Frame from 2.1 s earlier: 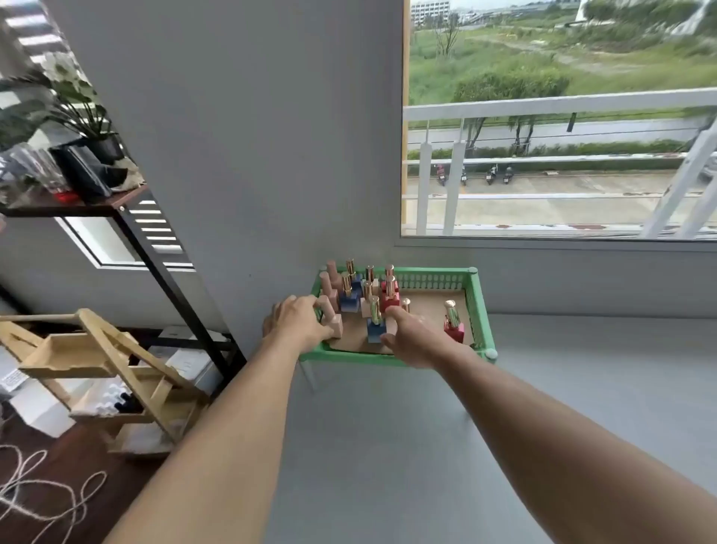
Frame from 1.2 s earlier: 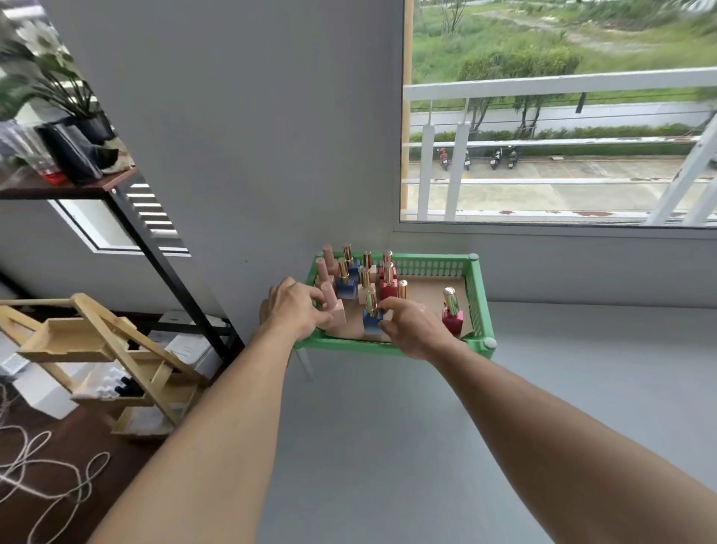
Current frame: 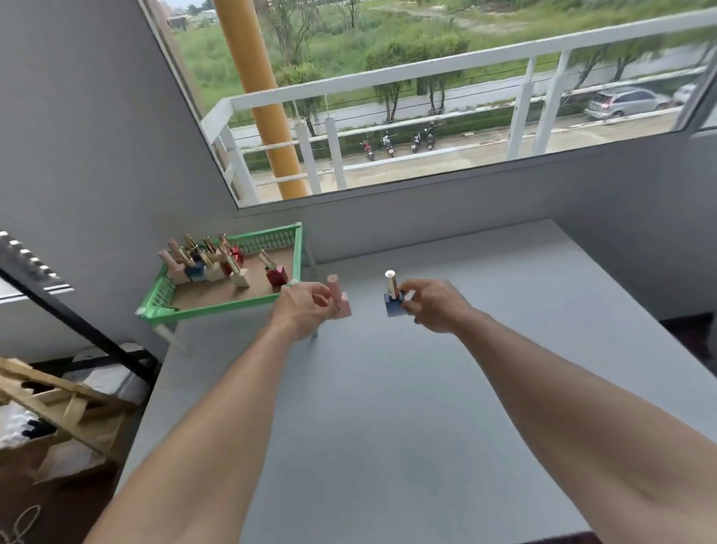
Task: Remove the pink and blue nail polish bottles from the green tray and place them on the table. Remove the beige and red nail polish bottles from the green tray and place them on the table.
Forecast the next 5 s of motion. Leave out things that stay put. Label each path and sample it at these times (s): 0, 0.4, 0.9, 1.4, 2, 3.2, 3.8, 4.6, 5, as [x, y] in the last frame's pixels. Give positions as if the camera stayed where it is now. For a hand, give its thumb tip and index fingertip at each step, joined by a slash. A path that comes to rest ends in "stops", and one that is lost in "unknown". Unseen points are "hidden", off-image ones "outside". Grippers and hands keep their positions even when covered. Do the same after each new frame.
pink nail polish bottle: [339, 301] [353, 346] [351, 366] stops
blue nail polish bottle: [393, 299] [414, 341] [408, 355] stops
beige nail polish bottle: [239, 276] [239, 276] [239, 276] [239, 276] [239, 276] [242, 277] [251, 256] [427, 269] [475, 324]
red nail polish bottle: [276, 275] [276, 275] [276, 275] [276, 275] [276, 275] [276, 275] [287, 255] [483, 262] [528, 312]
left hand: [342, 305]/[337, 306] [353, 346]/[350, 347] [352, 357]/[346, 364] [344, 366]/[344, 364] [305, 304]/[298, 290] [245, 278]/[241, 272] [251, 261]/[244, 260] [435, 276]/[427, 272] [479, 328]/[474, 324]
right hand: [405, 302]/[395, 300] [425, 343]/[417, 339] [420, 358]/[410, 353] [421, 364]/[417, 342] [412, 278]/[407, 258] [277, 275]/[279, 268] [287, 256]/[286, 251] [489, 267]/[484, 263] [535, 316]/[528, 311]

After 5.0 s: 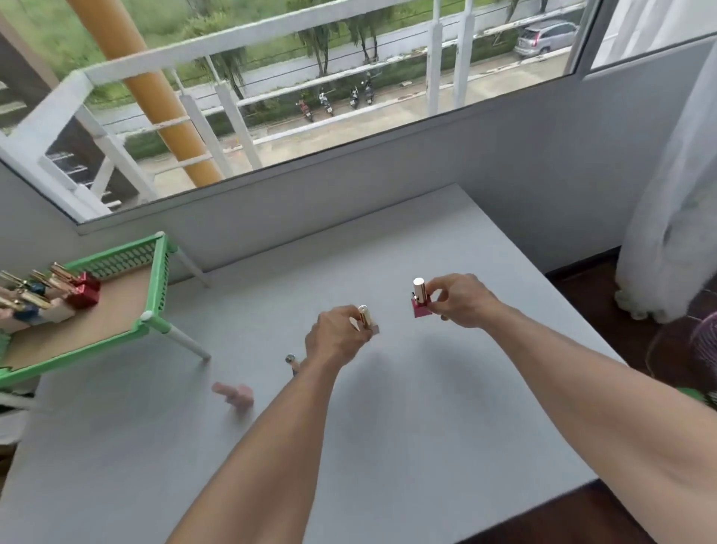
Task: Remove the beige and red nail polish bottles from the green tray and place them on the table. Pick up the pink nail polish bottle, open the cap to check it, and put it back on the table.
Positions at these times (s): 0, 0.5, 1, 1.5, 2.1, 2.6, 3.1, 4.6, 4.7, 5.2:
pink nail polish bottle: [237, 395] [237, 395] [237, 395] [237, 395] [237, 395] [237, 395] [231, 401] [65, 420] [65, 418] [52, 424]
beige nail polish bottle: [369, 324] [379, 345] [374, 339] stops
red nail polish bottle: [421, 303] [428, 324] stops
left hand: [370, 330]/[366, 325] [380, 344]/[373, 346] [374, 350]/[369, 342] [361, 381]/[354, 365] [255, 432]/[255, 419] [224, 442]/[202, 407] [220, 446]/[198, 407] [50, 439]/[65, 417] [47, 438]/[66, 415] [26, 441]/[46, 417]
right hand: [428, 307]/[421, 302] [431, 327]/[427, 322] [445, 340]/[441, 316] [424, 375]/[432, 361] [296, 420]/[307, 413] [243, 413]/[251, 390] [225, 400]/[232, 400] [46, 393]/[54, 362] [58, 381]/[37, 369] [32, 381]/[47, 378]

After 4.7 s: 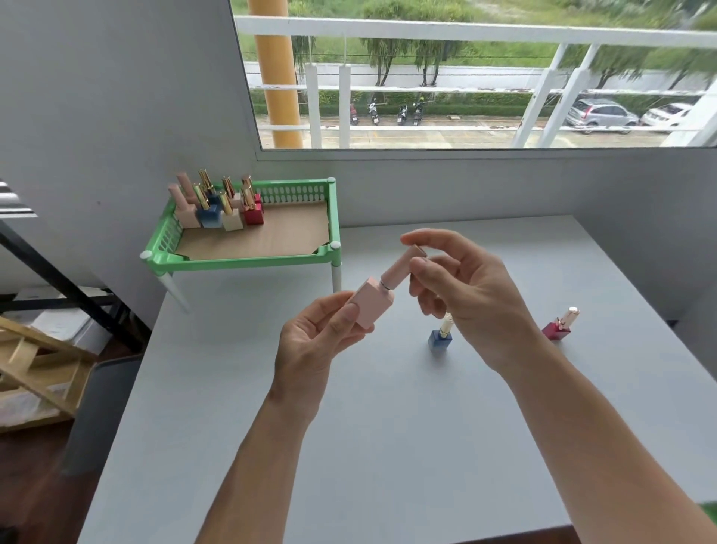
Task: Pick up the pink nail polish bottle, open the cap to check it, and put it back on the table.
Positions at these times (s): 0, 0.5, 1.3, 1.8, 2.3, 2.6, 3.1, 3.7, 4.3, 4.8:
pink nail polish bottle: [375, 296] [371, 296] [376, 299] [379, 302] [385, 303] [384, 304] [384, 305] [386, 302] [385, 296] [394, 299]
left hand: [353, 309]/[362, 296] [347, 304]/[357, 291] [351, 308]/[362, 295] [355, 311]/[366, 297] [359, 312]/[370, 300] [361, 312]/[371, 299] [360, 315]/[369, 301] [372, 318]/[370, 299] [364, 307]/[370, 292] [381, 319]/[374, 294]
right hand: [410, 259]/[400, 244] [405, 251]/[401, 255] [422, 261]/[411, 256] [413, 260]/[419, 273] [419, 267]/[417, 268] [423, 268]/[419, 270] [424, 263]/[419, 268] [424, 260]/[423, 271] [410, 284]/[411, 277] [402, 304]/[399, 297]

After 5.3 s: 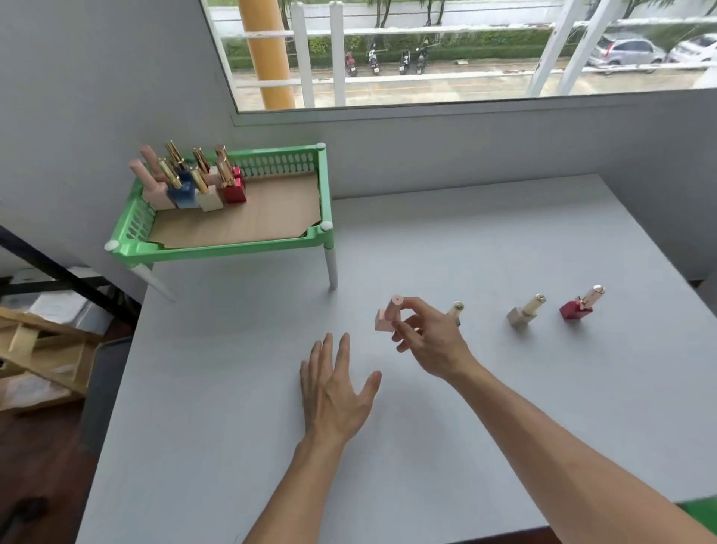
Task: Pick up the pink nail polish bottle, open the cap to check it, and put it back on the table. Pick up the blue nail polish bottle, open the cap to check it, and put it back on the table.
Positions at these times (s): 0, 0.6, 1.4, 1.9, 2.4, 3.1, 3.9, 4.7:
pink nail polish bottle: [388, 316] [367, 322] stops
blue nail polish bottle: [455, 314] [455, 314] [455, 314] [451, 320] [454, 320] [495, 277] [563, 292] [580, 290]
left hand: [374, 369]/[341, 330] [372, 383]/[341, 345] [402, 393]/[372, 352] [430, 385]/[400, 343] [431, 382]/[398, 341] [471, 296]/[471, 276] [520, 313]/[507, 288] [530, 303]/[524, 285]
right hand: [394, 319]/[389, 313] [366, 314]/[368, 321] [430, 356]/[433, 347] [460, 331]/[454, 307] [457, 328]/[450, 319] [500, 283]/[496, 274] [672, 177]/[670, 200] [699, 171]/[681, 217]

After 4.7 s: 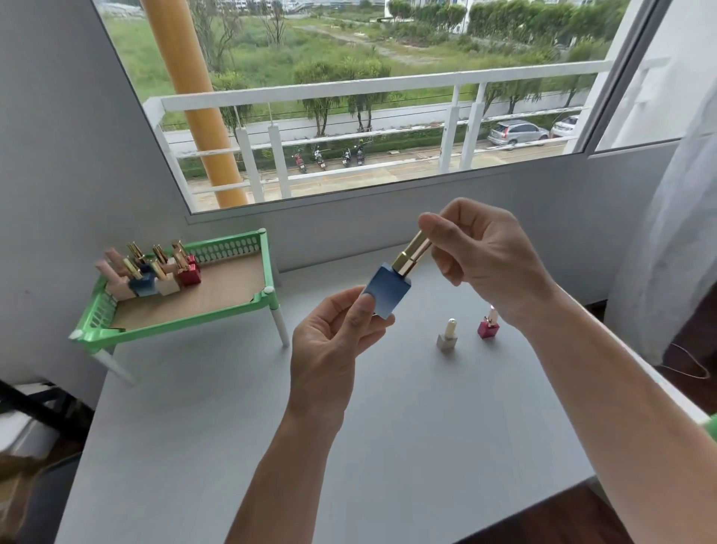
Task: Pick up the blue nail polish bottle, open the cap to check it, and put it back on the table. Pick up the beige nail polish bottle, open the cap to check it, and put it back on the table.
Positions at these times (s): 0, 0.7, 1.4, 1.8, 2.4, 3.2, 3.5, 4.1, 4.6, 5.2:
blue nail polish bottle: [391, 285] [395, 286] [392, 281] [393, 301] [384, 337] [380, 353] stops
beige nail polish bottle: [447, 339] [447, 339] [447, 339] [447, 339] [447, 339] [447, 339] [447, 339] [447, 339] [445, 339] [464, 308]
left hand: [371, 299]/[375, 292] [374, 298]/[383, 293] [375, 297]/[378, 287] [373, 313]/[379, 308] [382, 407]/[358, 382] [385, 412]/[360, 390] [403, 406]/[377, 381] [442, 387]/[413, 365] [443, 384]/[413, 363] [455, 333]/[433, 312]
right hand: [421, 214]/[431, 238] [420, 233]/[417, 241] [399, 276]/[400, 275] [400, 302]/[396, 297] [389, 341]/[387, 337] [384, 355]/[377, 345] [411, 360]/[408, 342] [460, 349]/[461, 333] [454, 337]/[449, 334] [474, 308]/[472, 305]

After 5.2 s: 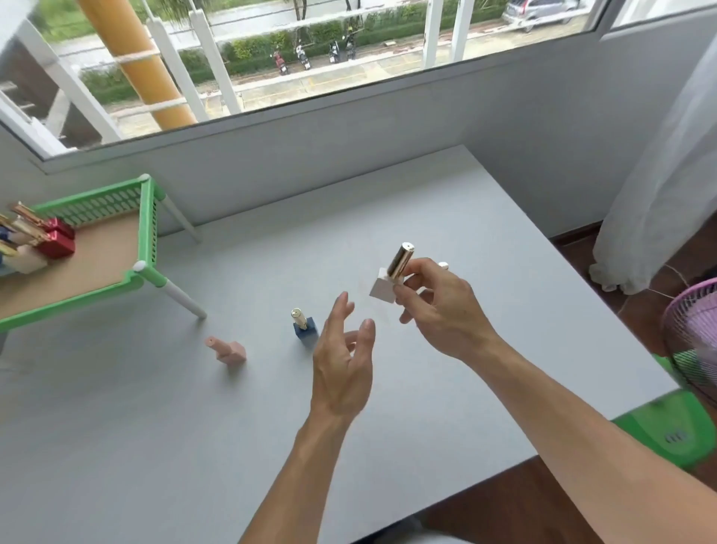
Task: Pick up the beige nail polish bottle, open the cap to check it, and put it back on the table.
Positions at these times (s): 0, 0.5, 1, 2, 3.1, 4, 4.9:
beige nail polish bottle: [388, 282] [337, 232] [297, 228] [297, 216] [324, 220] [379, 264] [380, 305]
left hand: [369, 320]/[349, 287] [313, 267]/[312, 234] [265, 272]/[274, 237] [261, 256]/[269, 225] [302, 254]/[298, 225] [366, 316]/[357, 295] [388, 375]/[358, 340]
right hand: [396, 284]/[394, 280] [349, 240]/[343, 236] [356, 103]/[308, 72] [308, 70]/[350, 118] [341, 117]/[355, 138] [381, 266]/[380, 264] [381, 301]/[379, 303]

